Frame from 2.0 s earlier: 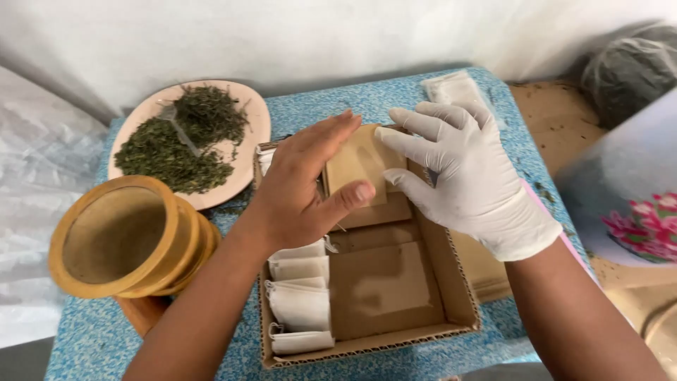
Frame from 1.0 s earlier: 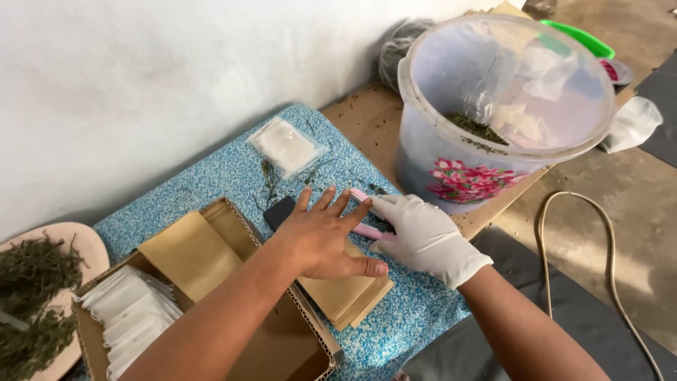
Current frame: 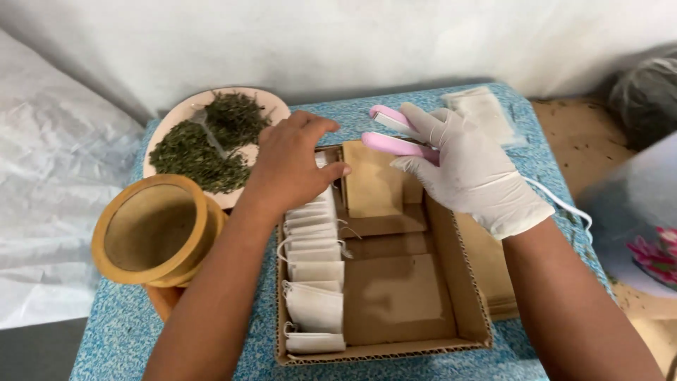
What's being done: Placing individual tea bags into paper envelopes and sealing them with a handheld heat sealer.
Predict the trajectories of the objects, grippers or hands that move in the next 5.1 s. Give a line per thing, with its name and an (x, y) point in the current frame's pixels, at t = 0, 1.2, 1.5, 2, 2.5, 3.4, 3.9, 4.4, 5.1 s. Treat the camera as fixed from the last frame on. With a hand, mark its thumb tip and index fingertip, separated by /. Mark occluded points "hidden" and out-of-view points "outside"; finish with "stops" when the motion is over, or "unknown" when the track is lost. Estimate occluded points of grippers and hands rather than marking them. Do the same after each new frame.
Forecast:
pink handheld heat sealer: (415, 148) (393, 165) (388, 162) (386, 168) (387, 169) (390, 172) (386, 164) stops
brown paper envelope: (373, 180) (361, 186) (362, 190) (363, 188) (363, 189) (372, 190) (364, 189) stops
left hand: (348, 167)/(336, 129) (338, 160)/(331, 141) (343, 163)/(324, 145) (348, 174)/(335, 141) (349, 175)/(337, 141) (368, 195)/(365, 149) (362, 178)/(345, 166) (363, 184)/(362, 147) (361, 187)/(361, 157)
right hand: (397, 158)/(406, 137) (384, 170)/(389, 125) (381, 170)/(383, 142) (377, 175)/(380, 140) (376, 177)/(378, 141) (383, 175)/(387, 127) (378, 173)/(395, 145) (377, 178)/(392, 156) (381, 177)/(393, 152)

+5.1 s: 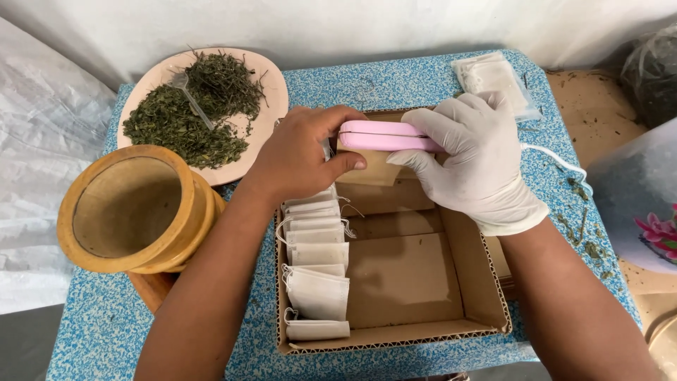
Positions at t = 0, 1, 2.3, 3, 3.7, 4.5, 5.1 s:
brown paper envelope: (372, 167) (382, 164) (381, 172) (379, 175) (376, 175) (379, 189) (374, 181)
right hand: (391, 150)/(405, 121) (401, 144)/(406, 122) (401, 141)/(399, 117) (391, 147)/(400, 122) (394, 145)/(399, 121) (387, 149)/(401, 124) (409, 145)/(397, 126)

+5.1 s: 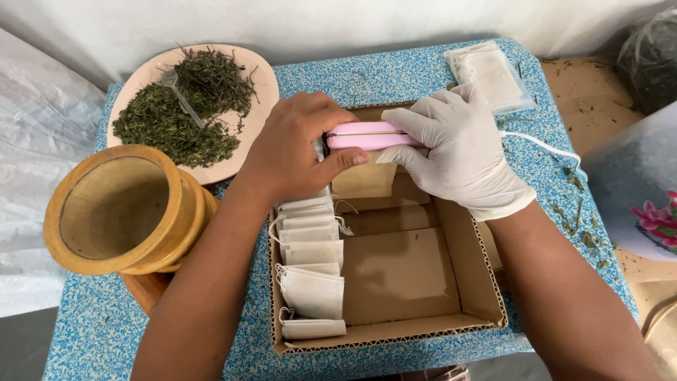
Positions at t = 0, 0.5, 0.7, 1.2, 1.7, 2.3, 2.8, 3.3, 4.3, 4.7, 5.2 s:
left hand: (367, 158)/(357, 127) (366, 153)/(356, 139) (367, 153)/(353, 140) (366, 149)/(350, 135) (364, 149)/(347, 138) (367, 150)/(348, 140) (364, 152)/(350, 136) (366, 152)/(350, 138) (365, 151)/(350, 137) (366, 151)/(347, 140) (365, 150)/(345, 143)
right hand: (400, 138)/(388, 119) (367, 155)/(359, 105) (366, 158)/(357, 109) (373, 150)/(363, 104) (373, 155)/(363, 99) (372, 160)/(366, 100) (374, 162)/(366, 102) (375, 162)/(368, 100) (372, 159)/(368, 103) (373, 154)/(399, 127) (368, 157)/(382, 114)

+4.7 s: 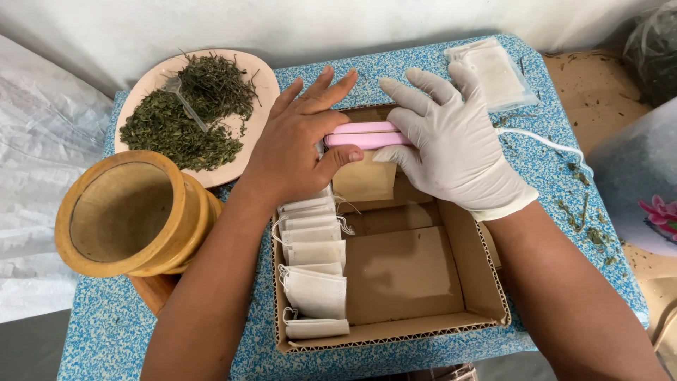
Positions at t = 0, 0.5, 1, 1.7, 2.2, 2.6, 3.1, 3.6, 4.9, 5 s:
pink handheld heat sealer: (381, 135) (381, 136) (382, 138) (384, 131) (383, 132) (382, 133) (382, 138) (380, 139) (389, 123) (388, 123)
brown paper envelope: (365, 176) (363, 177) (369, 175) (368, 176) (370, 165) (372, 163) (375, 161) (374, 160) (370, 156) (369, 156)
left hand: (365, 151)/(347, 140) (364, 150)/(345, 143) (367, 156)/(357, 131) (357, 159)/(362, 105) (364, 160)/(359, 118) (357, 158)/(358, 124) (359, 158)/(357, 131) (358, 160)/(352, 134) (349, 150)/(346, 99) (351, 151)/(348, 102)
right hand: (373, 153)/(399, 126) (367, 157)/(381, 114) (390, 143)/(391, 126) (387, 133)/(389, 113) (407, 136)/(386, 112) (389, 138)/(384, 112) (391, 133)/(409, 138) (387, 132)/(407, 139) (386, 137)/(387, 99) (386, 137)/(389, 102)

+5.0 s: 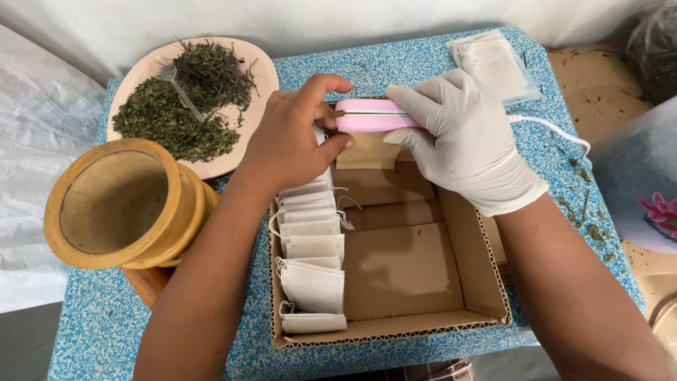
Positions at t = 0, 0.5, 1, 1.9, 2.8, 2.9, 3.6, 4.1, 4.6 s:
pink handheld heat sealer: (389, 115) (391, 121) (385, 129) (381, 129) stops
brown paper envelope: (369, 149) (374, 163) (368, 166) (363, 169) stops
left hand: (351, 143)/(348, 93) (369, 155)/(348, 131) (367, 150)/(354, 130) (366, 147)/(337, 137) (363, 154)/(340, 140) stops
right hand: (388, 129)/(390, 93) (391, 133)/(396, 101) (382, 137)/(391, 115) (374, 139)/(375, 103) (371, 139)/(372, 105) (373, 137)/(372, 105) (372, 138)/(370, 104) (377, 146)/(369, 106) (375, 148)/(369, 107)

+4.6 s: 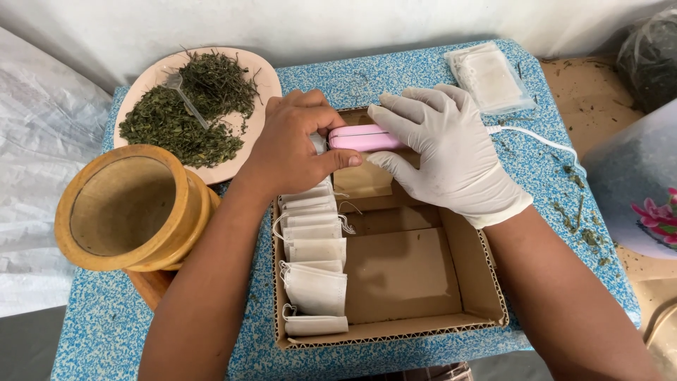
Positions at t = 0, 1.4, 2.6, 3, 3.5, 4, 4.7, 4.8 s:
pink handheld heat sealer: (377, 139) (396, 122) (641, 186) (631, 219) (633, 204) (618, 235) stops
brown paper envelope: (364, 177) (372, 164) (380, 141) (380, 141) (380, 141) (380, 141) (370, 149) (369, 155)
left hand: (363, 161)/(344, 144) (366, 151)/(352, 73) (541, 174)/(558, 138) (558, 199)/(559, 176) (523, 164)/(525, 142) (367, 159)/(345, 119) (366, 160)/(340, 123) (355, 157)/(339, 126)
right hand: (375, 155)/(370, 116) (383, 131)/(387, 86) (553, 200)/(600, 170) (550, 225)/(589, 194) (544, 205)/(575, 163) (401, 152)/(420, 120) (382, 166)/(407, 90) (382, 164)/(407, 92)

